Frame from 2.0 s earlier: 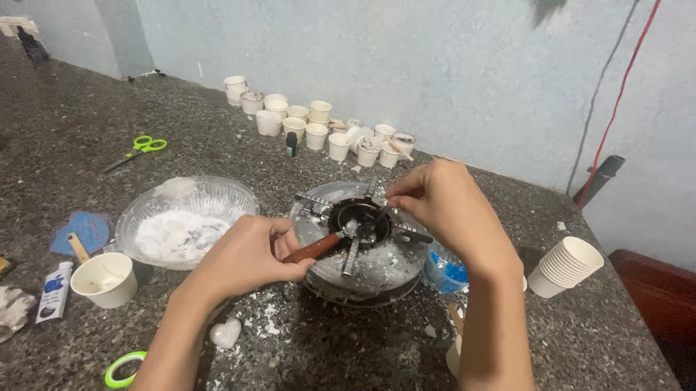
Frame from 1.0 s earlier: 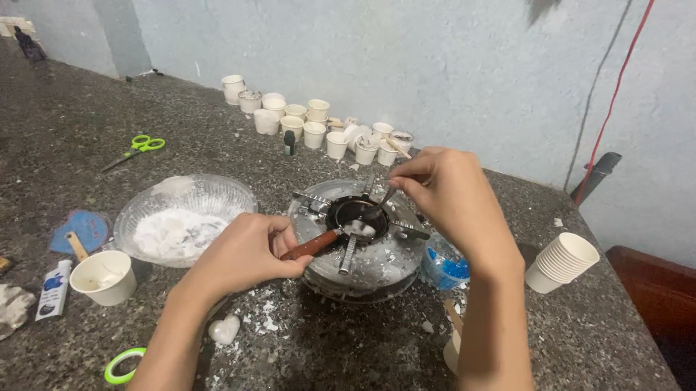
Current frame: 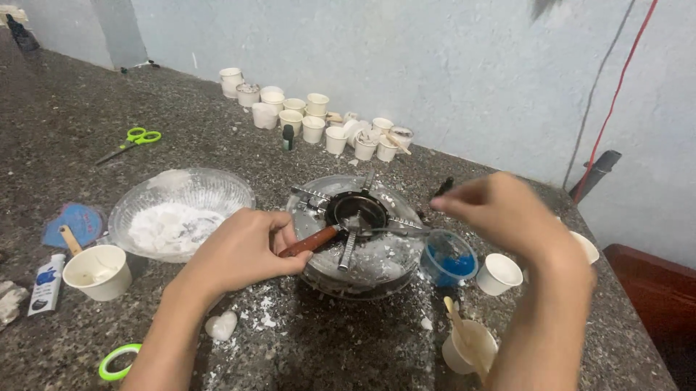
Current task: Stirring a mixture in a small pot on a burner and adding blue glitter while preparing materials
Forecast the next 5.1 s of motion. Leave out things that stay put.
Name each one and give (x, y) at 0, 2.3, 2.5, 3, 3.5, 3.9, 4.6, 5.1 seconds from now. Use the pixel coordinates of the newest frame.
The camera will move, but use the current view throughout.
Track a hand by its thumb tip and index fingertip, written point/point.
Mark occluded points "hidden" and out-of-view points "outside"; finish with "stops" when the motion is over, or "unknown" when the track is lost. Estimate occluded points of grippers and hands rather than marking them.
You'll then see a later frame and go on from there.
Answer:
metal stirring spoon: (394, 229) (394, 229) (394, 229) (394, 229) (391, 236) (391, 239) (381, 232) (372, 211)
right hand: (432, 204)/(432, 208) (261, 389)/(337, 370) (270, 355)/(360, 328) (413, 220)/(448, 240) (422, 229)/(418, 229) (418, 249)/(451, 246) (408, 236)/(423, 244) (394, 194)/(404, 211)

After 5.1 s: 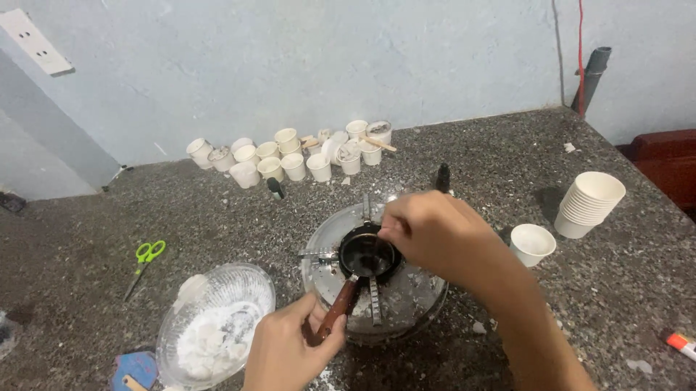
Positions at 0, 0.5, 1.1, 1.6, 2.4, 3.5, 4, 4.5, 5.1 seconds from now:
right hand: (391, 232)/(406, 249) (401, 229)/(422, 243) (401, 233)/(428, 241) (393, 236)/(415, 246) (391, 242)/(400, 251) (377, 247)/(376, 249) (394, 241)/(411, 256) (391, 234)/(410, 252) (401, 235)/(425, 237)

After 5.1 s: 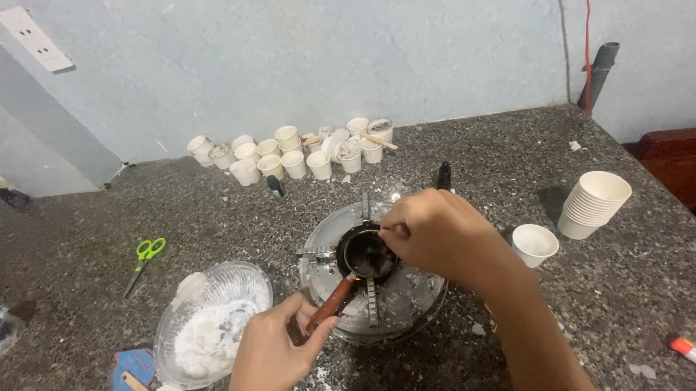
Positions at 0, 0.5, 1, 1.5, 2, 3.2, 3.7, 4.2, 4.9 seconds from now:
right hand: (399, 235)/(422, 237) (400, 232)/(425, 243) (398, 235)/(424, 243) (399, 234)/(424, 238) (389, 237)/(421, 245) (407, 225)/(429, 238) (397, 225)/(416, 249) (396, 227)/(417, 241) (382, 224)/(405, 250)

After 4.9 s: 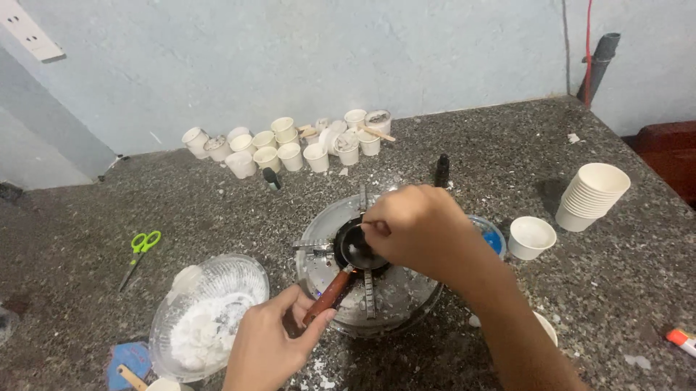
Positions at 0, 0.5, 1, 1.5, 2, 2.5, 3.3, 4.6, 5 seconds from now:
right hand: (381, 216)/(403, 243) (380, 212)/(404, 239) (382, 213)/(403, 236) (392, 213)/(411, 243) (395, 226)/(420, 228) (380, 221)/(410, 239) (374, 220)/(378, 227) (388, 217)/(415, 233) (383, 216)/(409, 233)

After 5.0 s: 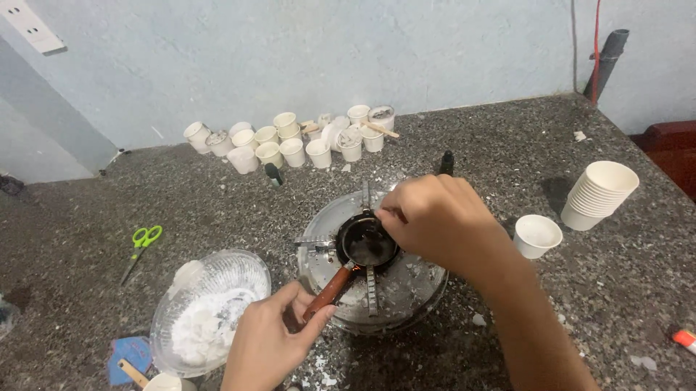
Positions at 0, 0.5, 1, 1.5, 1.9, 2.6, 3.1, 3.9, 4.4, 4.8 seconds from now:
metal stirring spoon: (377, 226) (377, 227) (374, 231) (369, 233) (367, 234) (365, 234) (365, 232) (368, 231) (368, 233) (366, 238)
right hand: (388, 213)/(414, 231) (391, 213)/(419, 227) (389, 215)/(416, 231) (377, 217)/(406, 234) (377, 215)/(407, 234) (371, 216)/(404, 234) (372, 215)/(400, 233) (375, 218)/(403, 238) (378, 221)/(409, 235) (377, 223)/(405, 240)

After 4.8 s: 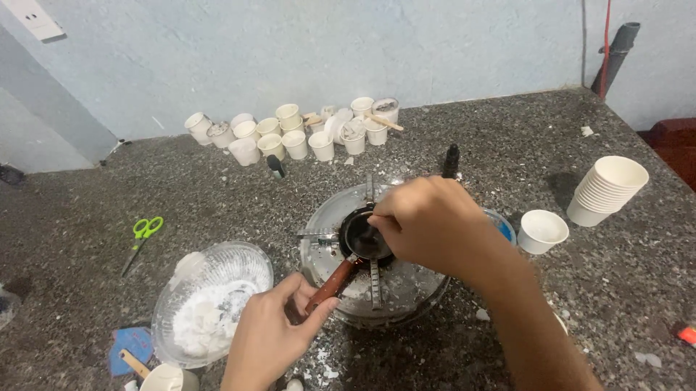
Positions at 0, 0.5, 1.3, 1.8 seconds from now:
metal stirring spoon: (370, 231) (367, 230) (374, 242) (391, 214)
right hand: (380, 217)/(409, 234) (371, 215)/(386, 223) (381, 232)/(402, 252) (396, 209)/(413, 226)

